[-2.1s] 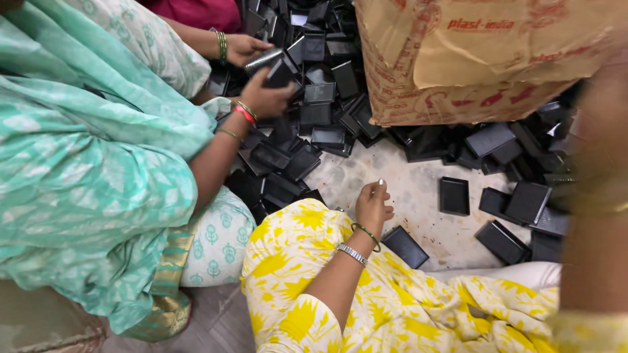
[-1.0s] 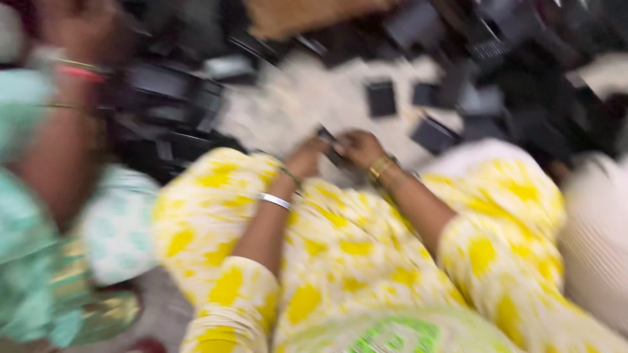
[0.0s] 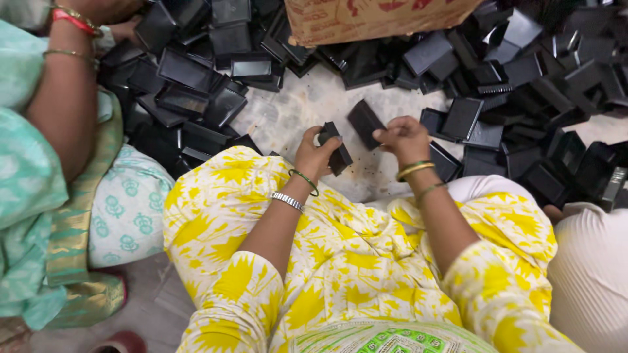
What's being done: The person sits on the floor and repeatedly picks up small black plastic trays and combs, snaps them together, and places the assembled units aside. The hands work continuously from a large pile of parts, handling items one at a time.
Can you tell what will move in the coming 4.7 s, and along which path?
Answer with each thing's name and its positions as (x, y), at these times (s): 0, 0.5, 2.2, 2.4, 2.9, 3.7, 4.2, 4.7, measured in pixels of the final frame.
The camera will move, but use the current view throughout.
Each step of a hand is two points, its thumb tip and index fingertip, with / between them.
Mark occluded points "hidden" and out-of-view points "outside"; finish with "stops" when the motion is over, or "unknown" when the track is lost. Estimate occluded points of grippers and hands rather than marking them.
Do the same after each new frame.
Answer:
black plastic tray: (335, 148) (349, 135) hidden hidden hidden hidden hidden hidden
black plastic tray: (443, 162) (443, 162) (443, 162) (415, 163) (351, 166) (345, 162) (362, 136) (345, 132)
black plastic tray: (461, 119) (461, 119) (461, 119) (461, 119) (461, 119) (368, 127) (404, 138) (392, 136)
left hand: (340, 136)/(324, 124) (350, 131)/(341, 114) (325, 131)/(322, 126) (320, 139)/(318, 131) (346, 164)/(338, 159) (344, 130)/(345, 147) (367, 119)/(374, 131) (359, 117)/(360, 134)
right hand: (377, 132)/(384, 124) (374, 142)/(362, 136) (431, 140)/(446, 129) (408, 172)/(421, 155) (372, 134)/(362, 129) (374, 147)/(375, 146) (385, 137)/(388, 124) (403, 139)/(404, 122)

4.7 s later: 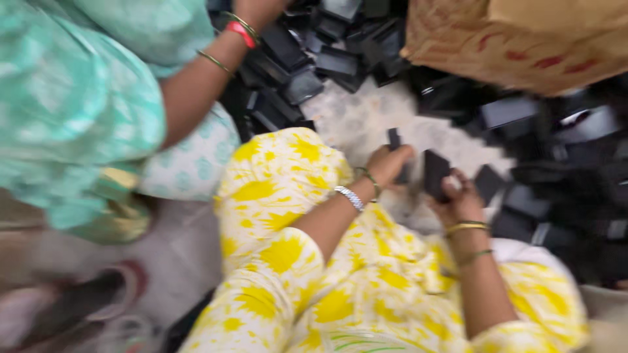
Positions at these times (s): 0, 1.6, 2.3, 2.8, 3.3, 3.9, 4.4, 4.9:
black plastic tray: (397, 155) (362, 192) hidden hidden hidden hidden hidden hidden
black plastic tray: (437, 175) (383, 178) hidden hidden hidden hidden hidden hidden
black plastic comb piece: hidden hidden hidden hidden hidden (446, 176) (420, 170) (392, 160)
left hand: (420, 146)/(410, 161) (364, 170)/(366, 165) (401, 135)/(398, 134) (410, 124)/(405, 122) (393, 121)/(391, 124) (381, 144)/(378, 138) (390, 153)/(387, 158) (388, 153)/(381, 149)
right hand: (447, 181)/(452, 166) (370, 195)/(370, 180) unknown

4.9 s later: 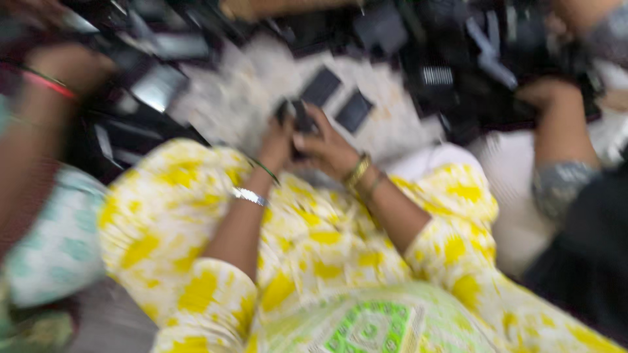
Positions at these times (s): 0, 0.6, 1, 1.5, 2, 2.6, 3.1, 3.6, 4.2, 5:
black plastic comb piece: (296, 123) (344, 105) (348, 107) (328, 105) (338, 98) (330, 102) (364, 38) hidden hidden hidden
black plastic tray: (354, 111) (356, 100) (356, 100) (299, 106) (284, 137) (277, 143) (318, 76) hidden hidden hidden
black plastic comb piece: hidden hidden hidden hidden hidden hidden hidden hidden (213, 84) (307, 139)
left hand: (293, 115)/(287, 112) (297, 118)/(288, 115) (298, 116)/(290, 114) (307, 110)/(303, 102) (322, 108)/(307, 79) (325, 107)/(316, 77) (300, 85)/(304, 77) (250, 92)/(246, 93) (254, 93)/(219, 95) (259, 99)/(221, 97)
right hand: (301, 136)/(298, 108) (336, 124)/(346, 87) (339, 95)/(377, 72) (327, 113)/(335, 83) (347, 103)/(339, 86) (329, 124)/(328, 90) (375, 68)/(383, 37) unknown

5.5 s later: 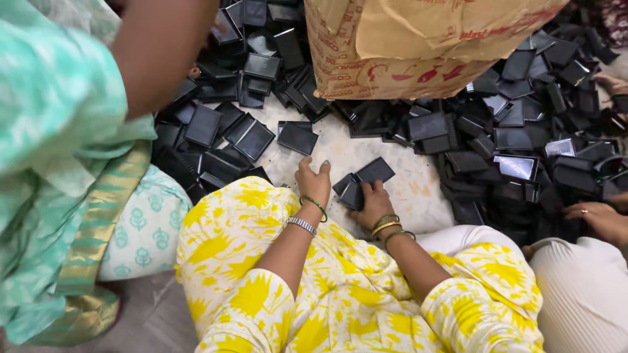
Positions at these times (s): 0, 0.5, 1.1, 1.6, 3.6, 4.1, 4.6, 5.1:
black plastic tray: (344, 185) (353, 172) (355, 177) (357, 179) hidden hidden hidden hidden
black plastic tray: (375, 173) (375, 173) (375, 173) (375, 173) (375, 173) (375, 173) (358, 188) (358, 180)
black plastic comb piece: (353, 196) (370, 185) (366, 180) (368, 180) hidden hidden hidden hidden
left hand: (327, 164)/(308, 159) (356, 177)/(347, 156) (360, 183)/(351, 160) (364, 183)/(357, 157) (334, 152)/(335, 151) (319, 153)/(313, 152) (343, 178)/(335, 175) (317, 154)/(285, 153)
right hand: (351, 215)/(363, 184) (367, 192)/(366, 174) (364, 189)/(362, 172) (382, 179)/(369, 172) (508, 97)/(540, 52) unknown

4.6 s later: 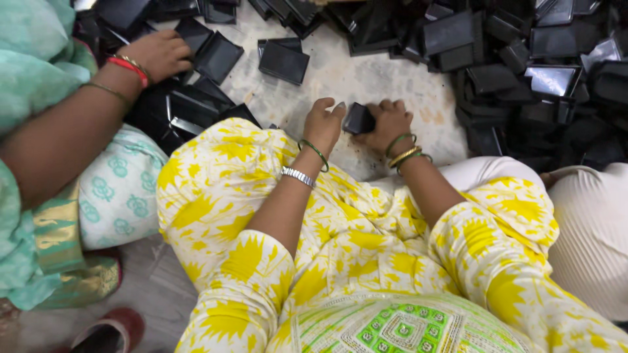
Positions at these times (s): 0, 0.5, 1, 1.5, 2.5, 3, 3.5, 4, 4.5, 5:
black plastic tray: (358, 119) (358, 110) (357, 101) (356, 89) (349, 105) hidden hidden hidden hidden hidden
black plastic comb piece: (284, 63) (276, 62) (350, 92) (371, 100) (360, 115) hidden hidden hidden hidden hidden
black plastic tray: (278, 45) (281, 45) (345, 94) (342, 118) (363, 94) (363, 94) (363, 94) (327, 105) (319, 108) (349, 102)
black plastic comb piece: hidden hidden hidden hidden hidden hidden hidden hidden (369, 53) (362, 105)
left hand: (342, 107)/(332, 103) (309, 82)/(271, 83) (331, 91)/(302, 84) (344, 97)/(349, 102) (352, 104)/(343, 86) (331, 77)/(339, 77) (331, 91)/(320, 87) (330, 99)/(325, 105) (316, 88)/(319, 101) (354, 98)/(346, 77)
right hand: (360, 138)/(369, 106) (280, 84)/(275, 43) (354, 116)/(360, 75) (364, 125)/(377, 93) (356, 136)/(363, 104) (493, 26)/outside (369, 44)/(378, 33) (342, 109)/(341, 116) (378, 91)/(373, 86) (378, 121)/(373, 109)

